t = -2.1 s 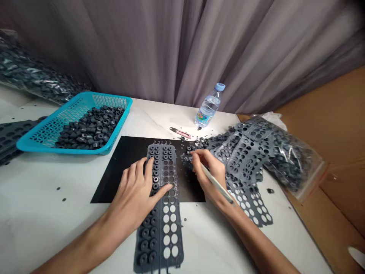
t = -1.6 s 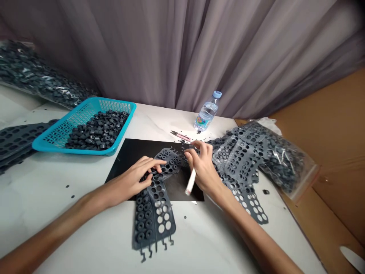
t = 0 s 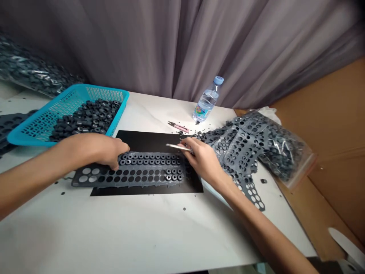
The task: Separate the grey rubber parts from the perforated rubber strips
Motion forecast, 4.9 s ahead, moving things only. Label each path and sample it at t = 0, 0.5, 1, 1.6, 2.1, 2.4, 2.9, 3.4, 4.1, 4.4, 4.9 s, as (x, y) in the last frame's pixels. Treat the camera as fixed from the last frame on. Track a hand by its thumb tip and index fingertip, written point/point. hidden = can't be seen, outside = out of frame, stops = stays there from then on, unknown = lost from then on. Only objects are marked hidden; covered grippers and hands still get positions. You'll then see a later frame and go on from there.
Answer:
white craft knife: (180, 148) (217, 178) (216, 183) (214, 183) (216, 184) (223, 179) (221, 182) (213, 185) (211, 183) (209, 184) (213, 183)
small grey rubber part: hidden hidden hidden (182, 174) (169, 151) (174, 168) (176, 168) hidden hidden hidden hidden
small grey rubber part: hidden hidden hidden hidden hidden hidden hidden hidden (183, 177) (181, 174) (142, 132)
left hand: (122, 159)/(124, 149) (181, 184)/(188, 168) (177, 174)/(183, 171) (179, 176)/(184, 173) (169, 148)/(168, 149) (173, 163)/(176, 163) (174, 165)/(179, 167) unknown
right hand: (183, 147)/(182, 148) (195, 171)/(193, 179) (192, 173)/(191, 175) (191, 175)/(190, 177) (194, 173)/(192, 175) (197, 167)/(196, 170) (194, 171)/(194, 171) (190, 178)/(188, 178) (187, 179)/(186, 179) (185, 177)/(185, 179) (187, 173)/(187, 176)

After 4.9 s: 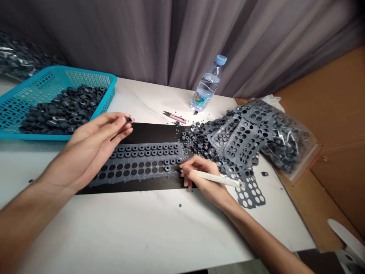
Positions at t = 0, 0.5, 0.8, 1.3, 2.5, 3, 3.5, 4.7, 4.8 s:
white craft knife: (212, 177) (213, 181) (205, 180) (204, 179) (218, 173) (224, 176) (216, 172) (222, 170) (222, 170)
small grey rubber part: (167, 168) (167, 168) (167, 168) (168, 169) (163, 159) hidden hidden hidden hidden
small grey rubber part: hidden hidden hidden hidden hidden hidden (182, 159) (167, 143) (172, 150)
left hand: (128, 117)/(129, 119) (86, 109)/(84, 101) (160, 160)/(163, 162) (166, 171)/(171, 169) (161, 153)/(167, 156) (201, 136)/(206, 134) (180, 162)/(182, 161) (166, 139)/(168, 140) (171, 147)/(174, 147)
right hand: (183, 168)/(183, 171) (180, 168)/(180, 171) (175, 172)/(176, 174) (176, 172)/(176, 175) (189, 156)/(188, 160) (194, 160)/(192, 164) (189, 163)/(189, 164) (195, 156)/(195, 158) (195, 156)/(195, 158)

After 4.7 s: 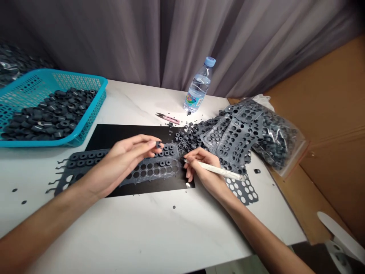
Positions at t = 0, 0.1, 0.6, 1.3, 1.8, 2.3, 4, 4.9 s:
white craft knife: (214, 169) (213, 169) (214, 174) (202, 173) (203, 172) (203, 174) (199, 172) (195, 176)
small grey rubber part: (158, 145) (163, 152) (171, 159) hidden hidden hidden hidden hidden
left hand: (156, 141)/(159, 142) (162, 149)/(165, 148) (170, 154)/(174, 155) (167, 161)/(171, 162) (168, 164)/(172, 163) (167, 166)/(172, 167) (64, 102)/(64, 99) (161, 162)/(165, 164)
right hand: (187, 157)/(187, 159) (187, 156)/(187, 159) (186, 159)/(186, 163) (176, 165)/(177, 167) (176, 164)/(176, 166) (176, 166)/(177, 168) (175, 168)/(172, 167) (172, 169)/(173, 171)

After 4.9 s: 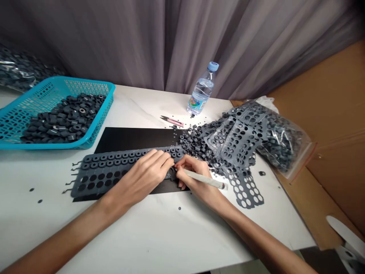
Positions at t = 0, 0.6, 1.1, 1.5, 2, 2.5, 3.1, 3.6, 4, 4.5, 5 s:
white craft knife: (201, 178) (215, 174) (212, 174) (213, 175) (211, 181) (211, 182) (216, 190) (222, 186) (225, 186) (221, 182) (222, 180)
small grey rubber part: (173, 167) (165, 160) (169, 162) (170, 161) (172, 163) (174, 165) (174, 161) (178, 162) (179, 163) hidden hidden
left hand: (168, 163)/(172, 166) (162, 157)/(167, 156) (166, 160)/(169, 160) (163, 157)/(167, 159) (167, 157)/(172, 160) (170, 161)/(177, 157) (171, 158)/(175, 154) (174, 162)/(177, 157) (176, 164)/(177, 158) (196, 123)/(200, 120) (164, 167)/(165, 152)
right hand: (179, 171)/(179, 173) (186, 157)/(187, 161) (185, 159)/(185, 162) (183, 161)/(184, 164) (185, 162)/(183, 164) (183, 163)/(181, 168) (180, 170)/(176, 171) (183, 168)/(181, 171) (187, 165)/(184, 168) (195, 165)/(191, 169) (197, 159)/(196, 159)

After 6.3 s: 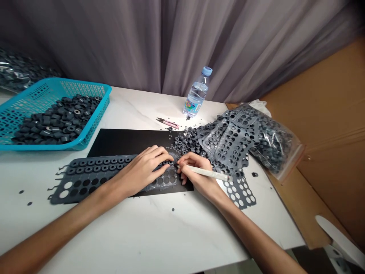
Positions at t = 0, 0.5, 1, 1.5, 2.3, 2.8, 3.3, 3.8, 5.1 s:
small grey rubber part: (173, 162) (174, 164) (160, 146) (170, 160) hidden hidden hidden hidden hidden
small grey rubber part: hidden hidden hidden hidden hidden hidden (174, 161) (175, 159) (165, 162)
left hand: (169, 164)/(173, 163) (171, 166)/(175, 163) (157, 140)/(162, 140) (167, 158)/(174, 156) (144, 130)/(147, 128) (96, 113)/(96, 108) (171, 160)/(173, 156) (175, 160)/(175, 163) (162, 158)/(171, 160)
right hand: (180, 165)/(180, 165) (180, 166)/(178, 166) (183, 162)/(182, 163) (187, 158)/(185, 161) (185, 159)/(184, 163) (181, 159)/(179, 161) (180, 160)/(179, 161) (180, 162)/(179, 163) (184, 155)/(184, 158)

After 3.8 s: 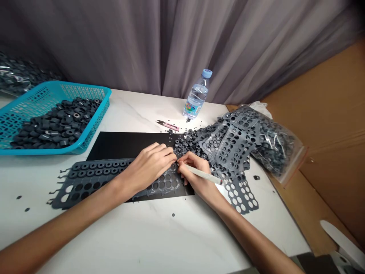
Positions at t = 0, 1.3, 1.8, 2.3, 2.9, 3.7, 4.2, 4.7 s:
white craft knife: (201, 174) (208, 176) (208, 175) (202, 175) (200, 179) (207, 176) (207, 176) (204, 174)
small grey rubber part: (175, 162) (165, 166) (158, 155) hidden hidden hidden hidden hidden
small grey rubber part: hidden hidden hidden hidden (173, 167) (160, 162) (163, 166) hidden
left hand: (175, 163)/(175, 167) (162, 162)/(170, 163) (152, 150)/(160, 150) unknown
right hand: (180, 165)/(179, 166) (184, 158)/(184, 161) (184, 158)/(183, 161) (180, 169)/(177, 169) (177, 169)/(178, 174) (182, 160)/(183, 164) (182, 161)/(182, 165) (181, 163)/(179, 166)

